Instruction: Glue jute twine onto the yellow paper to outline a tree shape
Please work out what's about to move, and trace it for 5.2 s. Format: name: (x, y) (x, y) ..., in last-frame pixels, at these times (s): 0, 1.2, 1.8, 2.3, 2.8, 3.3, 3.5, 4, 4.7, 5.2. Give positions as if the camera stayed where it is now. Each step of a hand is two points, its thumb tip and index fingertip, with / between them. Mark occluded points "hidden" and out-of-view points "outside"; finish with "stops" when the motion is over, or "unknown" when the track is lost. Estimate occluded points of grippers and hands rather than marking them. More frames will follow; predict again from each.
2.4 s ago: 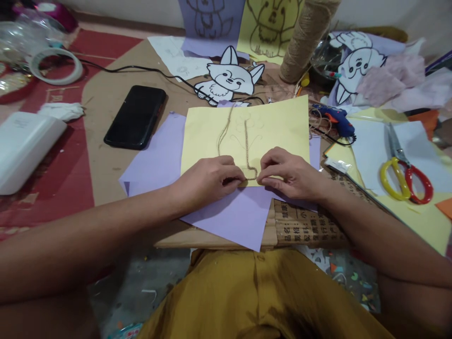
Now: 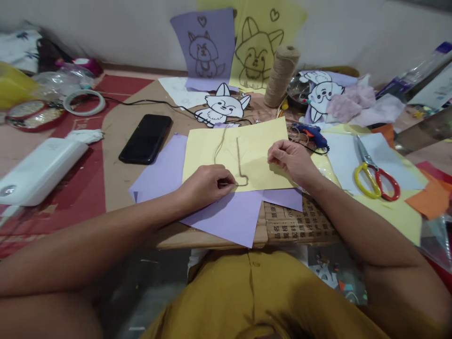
yellow paper sheet with tree sketch: (237, 155) (240, 155) (245, 145) (250, 152) (237, 160) (242, 161) (238, 163) (230, 168) (240, 172) (237, 171)
strand of jute twine: (242, 184) (241, 183) (243, 181) (268, 185) (257, 177) (255, 175) (253, 177) (255, 173) (260, 168) (263, 163)
left hand: (230, 184)/(235, 187) (231, 186)/(229, 185) (231, 184)/(227, 185) (242, 188)/(241, 185) (247, 178)/(244, 179) (232, 178)/(233, 170) (220, 173)/(219, 169) (224, 161)/(222, 159) (248, 163)/(246, 155) (258, 165)/(257, 166)
right hand: (268, 150)/(273, 154) (279, 164)/(291, 144) (287, 155)/(282, 146) (294, 140)/(288, 131) (274, 143)/(273, 131) (227, 218)/(233, 198) (226, 221)/(230, 203) (243, 212)/(240, 214) (282, 165)/(276, 163) (270, 162)/(267, 165)

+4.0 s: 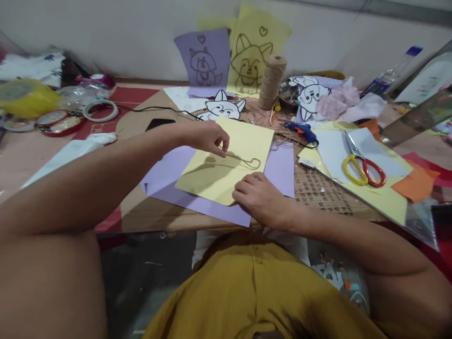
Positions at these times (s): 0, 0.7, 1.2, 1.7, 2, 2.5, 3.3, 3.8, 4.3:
yellow paper sheet with tree sketch: (227, 162) (237, 165) (235, 166) (234, 166) (235, 166) (234, 165) (233, 165) (233, 164) (226, 164)
strand of jute twine: (251, 166) (254, 161) (258, 157) (259, 157) (259, 157) (259, 157) (258, 156) (258, 155) (251, 155)
left hand: (222, 155)/(221, 154) (244, 157)/(242, 150) (253, 159)/(253, 160) (253, 160)/(254, 160) (252, 160)/(254, 160) (254, 158)/(254, 159) (252, 158)/(253, 158) (251, 158)/(251, 160) (243, 158)/(242, 159)
right hand: (240, 199)/(238, 201) (274, 157)/(269, 156) (265, 156)/(262, 159) (264, 156)/(263, 157) (264, 155)/(263, 154) (262, 157)/(264, 158) (264, 156)/(263, 157) (262, 157)/(263, 157) (265, 149)/(264, 145)

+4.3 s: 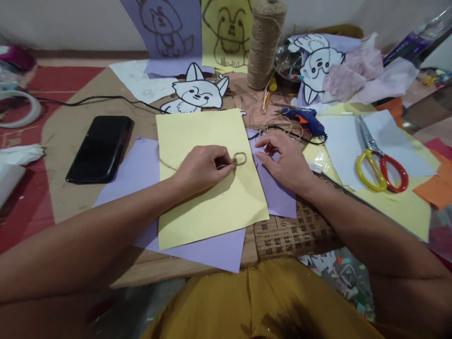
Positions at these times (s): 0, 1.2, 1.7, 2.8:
yellow paper sheet with tree sketch: (208, 176) (196, 182) stops
strand of jute twine: (239, 163) (228, 170) stops
left hand: (230, 167)/(228, 168) (220, 174)/(218, 174) stops
right hand: (258, 154)/(257, 150) (249, 165)/(244, 156) (251, 165)/(249, 157) (249, 165)/(247, 158)

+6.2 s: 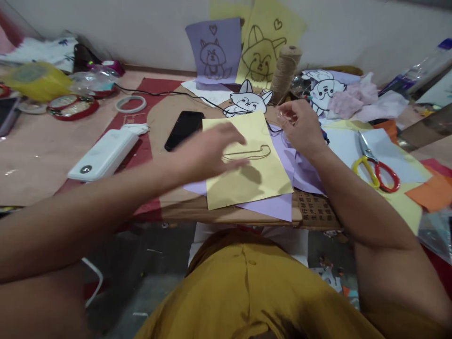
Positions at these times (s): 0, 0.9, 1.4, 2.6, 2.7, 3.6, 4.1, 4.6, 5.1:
strand of jute twine: (254, 156) (254, 156) (254, 156) (268, 156) stops
left hand: (247, 160)/(240, 144) (272, 201)/(274, 174) (263, 205)/(268, 181) (264, 165)/(263, 160) (264, 162)/(262, 164) (258, 158)/(260, 160) (262, 158)/(262, 159) stops
right hand: (279, 116)/(277, 112) (290, 210)/(291, 200) (300, 202)/(307, 193) (275, 151)/(272, 150) (274, 151)/(272, 151) (274, 156)/(273, 159) (275, 159)/(274, 159) (290, 121)/(291, 121) (352, 108)/(353, 103)

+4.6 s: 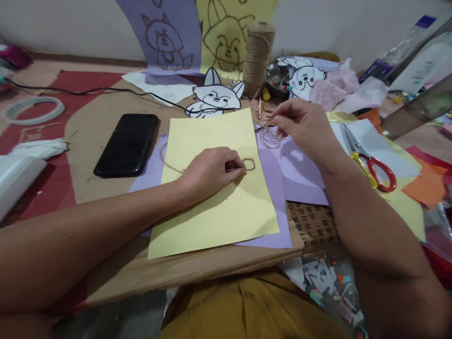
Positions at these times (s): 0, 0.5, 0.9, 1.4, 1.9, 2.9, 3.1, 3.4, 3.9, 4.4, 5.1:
blue hot glue gun: (295, 123) (295, 123) (295, 123) (296, 122) (378, 65) (290, 150) (287, 150) (286, 151) (283, 153) (284, 153) (288, 154)
right hand: (272, 121)/(272, 120) (339, 99)/(341, 93) (318, 108)/(313, 107) (299, 128)/(301, 132) (337, 97)/(344, 84) (296, 165)/(287, 152) (294, 166)/(284, 150) (291, 166)/(284, 152) (287, 168)/(282, 156) (288, 167)/(285, 158) (294, 167)/(294, 162)

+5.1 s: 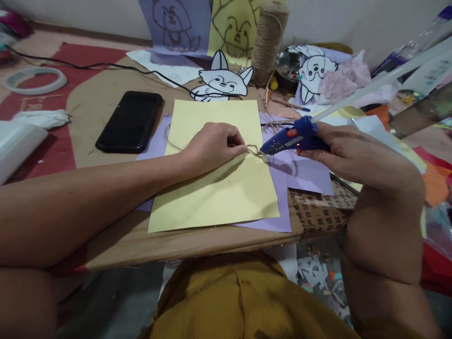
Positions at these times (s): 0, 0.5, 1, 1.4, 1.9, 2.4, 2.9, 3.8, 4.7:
right hand: (298, 153)/(297, 149) (294, 154)/(292, 150) (297, 153)/(297, 150) (303, 153)/(297, 149) (304, 154)/(307, 152) (300, 155)/(312, 156) (296, 156)/(301, 157) (296, 155)/(292, 153) (295, 155)/(304, 156)

